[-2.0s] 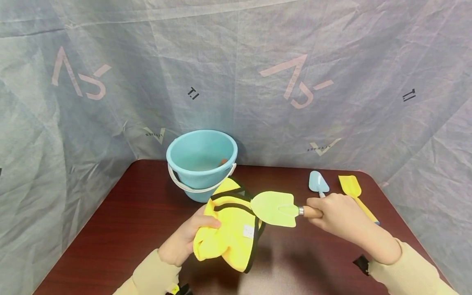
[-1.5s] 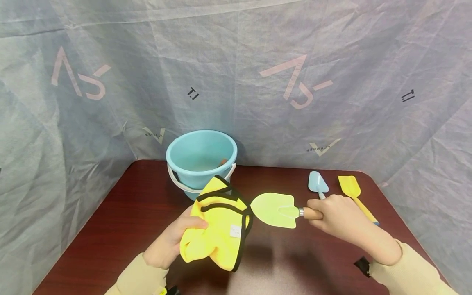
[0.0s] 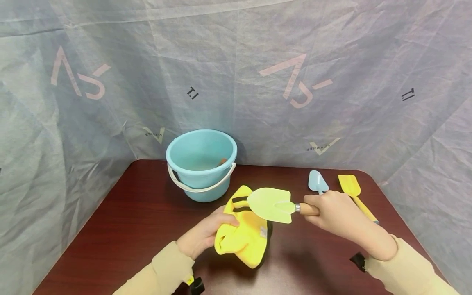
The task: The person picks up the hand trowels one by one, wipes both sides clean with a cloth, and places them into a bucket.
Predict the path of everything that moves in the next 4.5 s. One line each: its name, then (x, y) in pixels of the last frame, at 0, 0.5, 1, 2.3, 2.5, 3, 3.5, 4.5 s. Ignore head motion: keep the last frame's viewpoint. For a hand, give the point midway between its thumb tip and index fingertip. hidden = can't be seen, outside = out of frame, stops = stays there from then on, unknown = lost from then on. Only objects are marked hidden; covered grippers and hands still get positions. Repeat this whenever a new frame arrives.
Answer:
yellow cloth with black trim: (243, 231) (264, 235) (262, 233) (234, 226) (231, 225) (224, 225) (213, 222) (208, 227)
left hand: (244, 219) (261, 221) (260, 219) (231, 215) (227, 216) (220, 217) (205, 215) (204, 217)

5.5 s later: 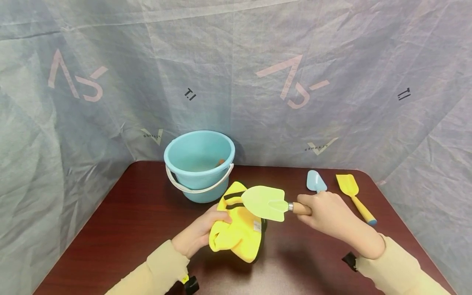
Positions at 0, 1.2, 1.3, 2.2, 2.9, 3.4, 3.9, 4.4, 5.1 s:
yellow cloth with black trim: (237, 226) (262, 230) (261, 230) (253, 228) (242, 223) (230, 222) (221, 221) (212, 221) (190, 215)
light green trowel with wooden handle: (278, 205) (273, 203) (273, 203) (275, 205) (279, 207) (283, 209) (283, 212) (284, 213) (283, 206)
left hand: (237, 214) (260, 215) (260, 215) (251, 214) (238, 209) (226, 211) (216, 216) (206, 216) (184, 210)

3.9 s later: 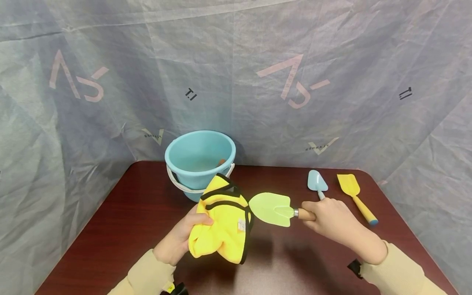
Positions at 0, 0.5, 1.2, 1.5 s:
yellow cloth with black trim: (222, 221) (212, 221) (191, 215) (186, 213)
light green trowel with wooden handle: (284, 211) (285, 213) (284, 206) (282, 192)
left hand: (217, 215) (207, 215) (185, 210) (183, 207)
right hand: (311, 218) (312, 219) (311, 213) (311, 200)

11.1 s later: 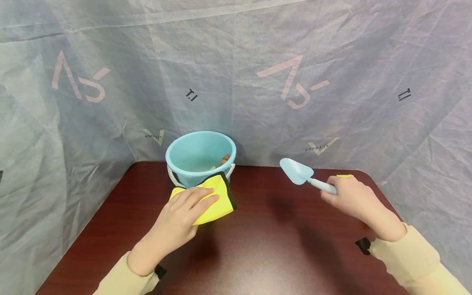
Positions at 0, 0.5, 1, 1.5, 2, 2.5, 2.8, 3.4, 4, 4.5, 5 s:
yellow cloth with black trim: (207, 199) (214, 190) (229, 188) (246, 192) (248, 201) (249, 208) (245, 209) (234, 211) (219, 211) (206, 212) (195, 202)
light blue trowel: (310, 180) (294, 189) (284, 200) (282, 208) (281, 212) (281, 216) (280, 218) (279, 219) (281, 219) (282, 218) (285, 217)
left hand: (205, 205) (214, 195) (232, 191) (252, 197) (258, 208) (257, 218) (254, 221) (242, 221) (226, 221) (211, 221) (197, 207)
right hand: (330, 195) (319, 203) (312, 212) (304, 215) (302, 219) (303, 222) (303, 223) (305, 224) (307, 225) (312, 225) (315, 224)

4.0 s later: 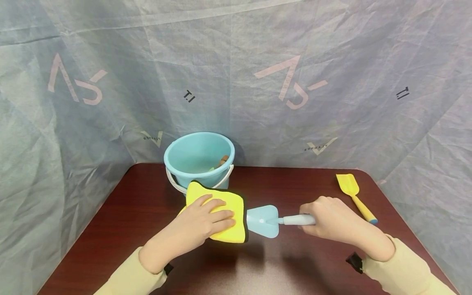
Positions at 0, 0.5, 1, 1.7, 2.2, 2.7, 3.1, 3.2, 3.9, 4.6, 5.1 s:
yellow cloth with black trim: (218, 213) (204, 214) (193, 204) (217, 191) (239, 197) (244, 205) (243, 206) (242, 206) (232, 208) (214, 210) (197, 210)
left hand: (225, 223) (209, 223) (196, 209) (223, 195) (248, 205) (254, 216) (253, 218) (252, 218) (241, 220) (223, 220) (204, 218)
right hand: (306, 226) (311, 226) (314, 225) (306, 223) (300, 222) (300, 223) (301, 224) (301, 224) (307, 225) (313, 224) (316, 225)

